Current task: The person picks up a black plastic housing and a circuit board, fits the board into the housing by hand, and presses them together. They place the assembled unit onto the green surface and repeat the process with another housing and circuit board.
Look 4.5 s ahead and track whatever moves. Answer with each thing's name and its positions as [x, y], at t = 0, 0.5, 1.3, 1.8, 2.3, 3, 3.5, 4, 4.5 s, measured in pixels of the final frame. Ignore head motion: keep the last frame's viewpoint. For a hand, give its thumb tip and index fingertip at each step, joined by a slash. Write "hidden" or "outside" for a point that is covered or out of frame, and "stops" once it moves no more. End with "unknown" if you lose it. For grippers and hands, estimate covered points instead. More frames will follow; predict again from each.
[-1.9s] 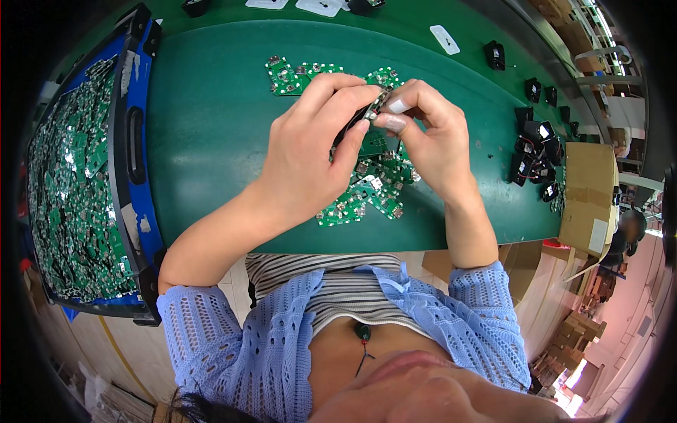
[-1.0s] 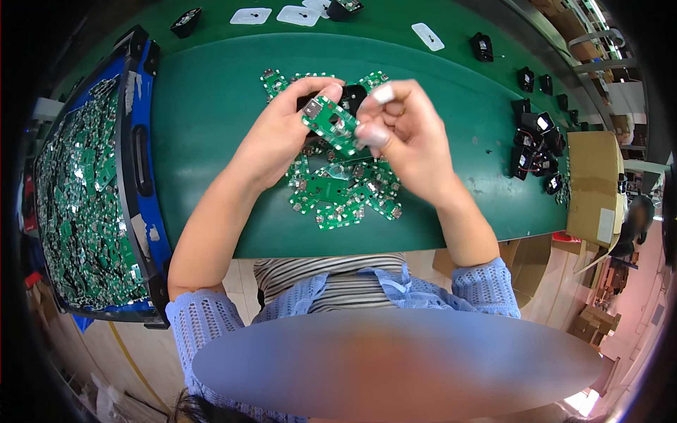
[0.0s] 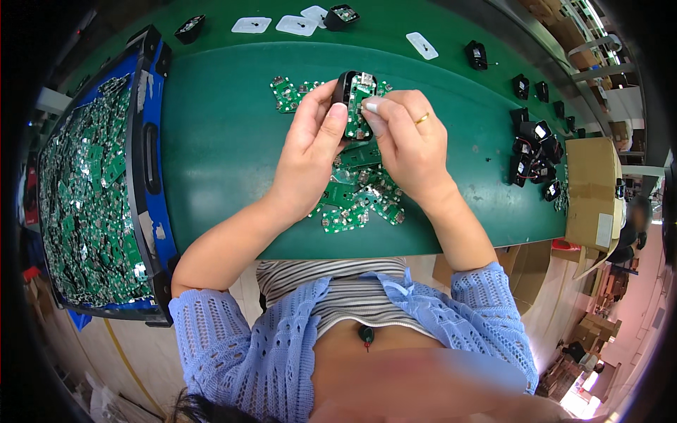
black plastic housing: [354, 104] [346, 86] [415, 24] [368, 16] stops
green circuit board: [360, 105] [356, 83] [418, 23] [371, 10] stops
black plastic housing: [476, 55] [476, 55] [476, 55] [435, 51] [343, 50] [368, 131] [371, 129] [342, 110] [344, 112]
green circuit board: hidden hidden hidden hidden hidden [385, 93] [372, 89] [382, 98] [373, 102]
left hand: [340, 103]/[346, 84] [342, 84]/[339, 69] [418, 18]/[409, 22] [443, 36]/[424, 35] [340, 50]/[333, 41] [354, 133]/[374, 111] [374, 120]/[375, 104] [352, 101]/[345, 95] [365, 96]/[353, 96]
right hand: [370, 114]/[373, 101] [365, 97]/[380, 69] [448, 38]/[481, 32] [430, 64]/[451, 34] [393, 92]/[409, 71] [393, 93]/[395, 94] [392, 100]/[389, 89] [413, 103]/[427, 88] [386, 105]/[406, 98]

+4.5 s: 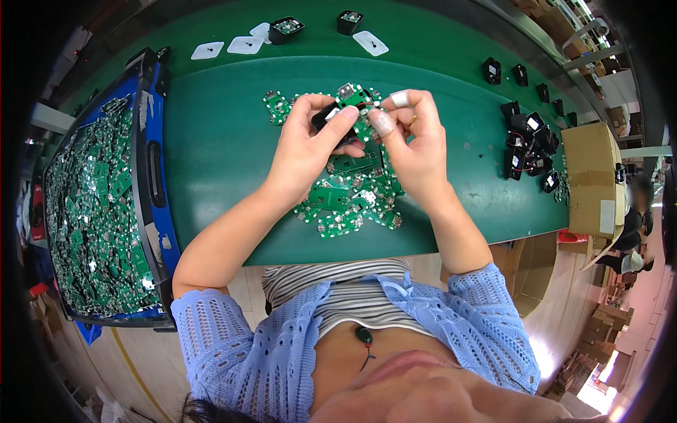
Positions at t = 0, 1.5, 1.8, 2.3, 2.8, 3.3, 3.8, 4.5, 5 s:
black plastic housing: [333, 122] [335, 125] [336, 122] [332, 125] [337, 128] [354, 138] [353, 102] [350, 112] [352, 121]
green circuit board: [360, 110] [359, 138] [358, 125] [357, 116] [359, 119] [374, 127] [353, 103] [343, 139] [367, 119]
left hand: [351, 106]/[341, 106] [355, 120]/[355, 118] [350, 119]/[349, 97] [349, 124]/[346, 99] [353, 129]/[353, 103] [362, 135]/[376, 108] [348, 112]/[336, 80] [344, 126]/[346, 102] [346, 115]/[355, 99]
right hand: [372, 112]/[391, 103] [371, 125]/[375, 118] [380, 125]/[382, 117] [375, 131]/[376, 123] [379, 136]/[373, 125] [376, 143]/[391, 141] [377, 118]/[392, 100] [359, 150]/[358, 140] [376, 127]/[384, 120]

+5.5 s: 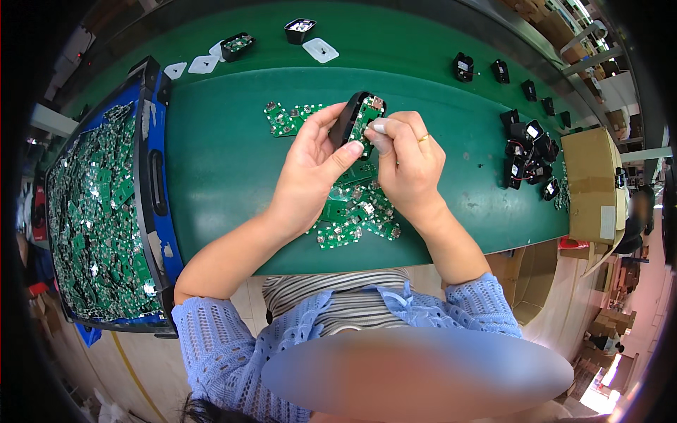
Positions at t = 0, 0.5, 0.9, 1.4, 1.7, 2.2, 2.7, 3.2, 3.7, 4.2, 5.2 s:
black plastic housing: [354, 122] [348, 128] [360, 98] [396, 55] [405, 47] [369, 46] [359, 35] stops
green circuit board: [365, 123] [352, 121] [359, 98] [397, 53] [405, 47] [373, 41] [360, 29] stops
black plastic housing: [463, 67] [463, 67] [463, 67] [463, 67] [463, 67] [450, 63] [395, 74] [346, 122] [340, 123] [337, 125] [335, 130]
green circuit board: hidden hidden hidden [390, 126] [390, 126] [390, 126] [390, 126] [387, 124] [381, 113] [364, 116] [360, 116]
left hand: [361, 142]/[349, 108] [345, 139]/[337, 114] [354, 93]/[353, 83] [399, 49]/[396, 43] [413, 41]/[406, 39] [374, 31]/[349, 23] [378, 71]/[372, 66] [332, 108]/[333, 107] [334, 112]/[342, 110] [336, 111]/[343, 108] [353, 123]/[363, 114]
right hand: [371, 133]/[380, 125] [365, 140]/[360, 129] [363, 115]/[371, 87] [398, 65]/[405, 52] [411, 50]/[416, 38] [438, 71]/[464, 59] [406, 91]/[411, 86] [399, 128]/[407, 114] [408, 123]/[416, 117] [392, 122]/[402, 117] [375, 128]/[381, 124]

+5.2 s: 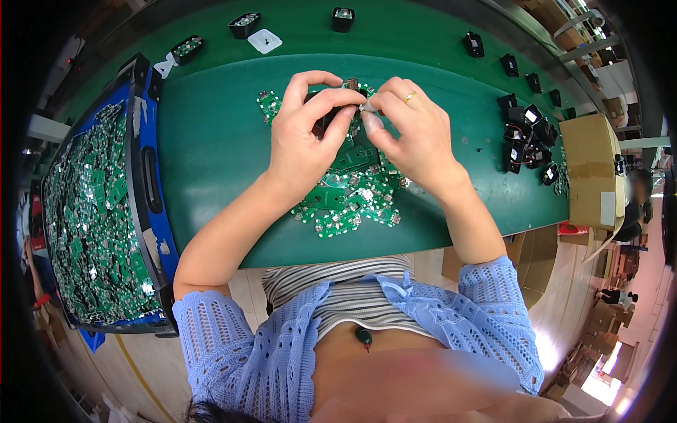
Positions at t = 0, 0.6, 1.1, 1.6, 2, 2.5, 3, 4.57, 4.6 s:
black plastic housing: [330, 114] [330, 115] [330, 111] [334, 114] [338, 116] [347, 132] [350, 105] [356, 113] [357, 114]
green circuit board: [355, 100] [357, 124] [356, 107] [358, 108] [362, 107] [373, 113] [367, 93] [363, 112] [363, 112]
left hand: [349, 108]/[358, 99] [354, 113]/[351, 110] [346, 110]/[345, 90] [346, 114]/[348, 88] [350, 115]/[355, 89] [359, 124]/[374, 101] [356, 109]/[351, 81] [349, 110]/[353, 88] [348, 112]/[352, 89]
right hand: [371, 112]/[377, 108] [366, 115]/[373, 112] [375, 120]/[380, 113] [374, 121]/[377, 115] [371, 122]/[381, 114] [374, 122]/[385, 118] [376, 104]/[391, 85] [379, 121]/[376, 112] [379, 122]/[376, 112]

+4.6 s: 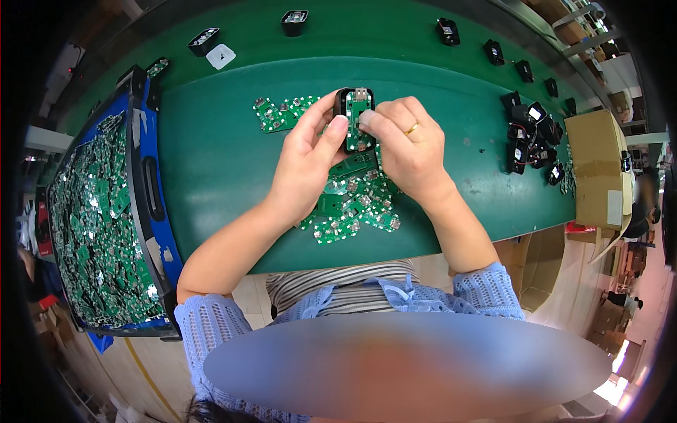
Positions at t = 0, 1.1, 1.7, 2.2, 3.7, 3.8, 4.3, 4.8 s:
black plastic housing: [353, 118] [348, 25] [313, 24] stops
green circuit board: [359, 117] [351, 20] [314, 17] stops
black plastic housing: [447, 32] [447, 32] [423, 34] [379, 104] [322, 136] [322, 138] [316, 139] [288, 140]
green circuit board: [387, 159] [387, 159] [387, 159] [387, 159] [346, 109] [345, 111] [345, 127] [335, 126]
left hand: [343, 117]/[348, 93] [348, 15]/[338, 18] [379, 20]/[378, 41] [348, 89]/[347, 93] [328, 114]/[329, 103] [334, 113]/[334, 103] [345, 124]/[340, 108] [336, 114]/[334, 105]
right hand: [376, 127]/[371, 117] [403, 20]/[431, 7] [384, 65]/[383, 51] [389, 80]/[385, 66] [376, 106]/[383, 100] [373, 109]/[383, 102] [362, 118]/[362, 109] [358, 117]/[362, 111]

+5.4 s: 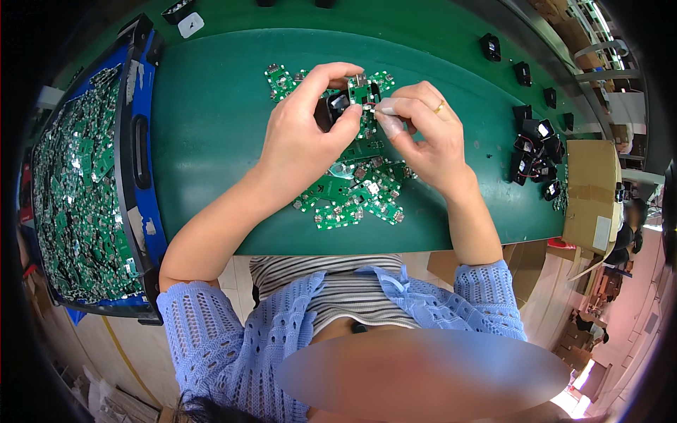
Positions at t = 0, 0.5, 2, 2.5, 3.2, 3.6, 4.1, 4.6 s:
black plastic housing: [333, 109] [340, 112] [356, 92] [321, 87] [355, 100] [370, 98] [372, 96] [410, 65]
green circuit board: [362, 97] [366, 100] [359, 105] [326, 124] [381, 95] [384, 101] [376, 95] [412, 63]
left hand: [359, 108]/[357, 73] [357, 114]/[363, 77] [343, 90]/[355, 80] [328, 87]/[337, 75] [344, 93]/[356, 78] [373, 119]/[368, 83] [360, 104]/[367, 77] [410, 77]/[403, 50]
right hand: [385, 116]/[390, 108] [387, 121]/[386, 110] [390, 108]/[401, 89] [347, 137]/[361, 113] [395, 113]/[399, 107] [394, 109]/[402, 107] [395, 107]/[390, 99] [421, 79]/[426, 73]

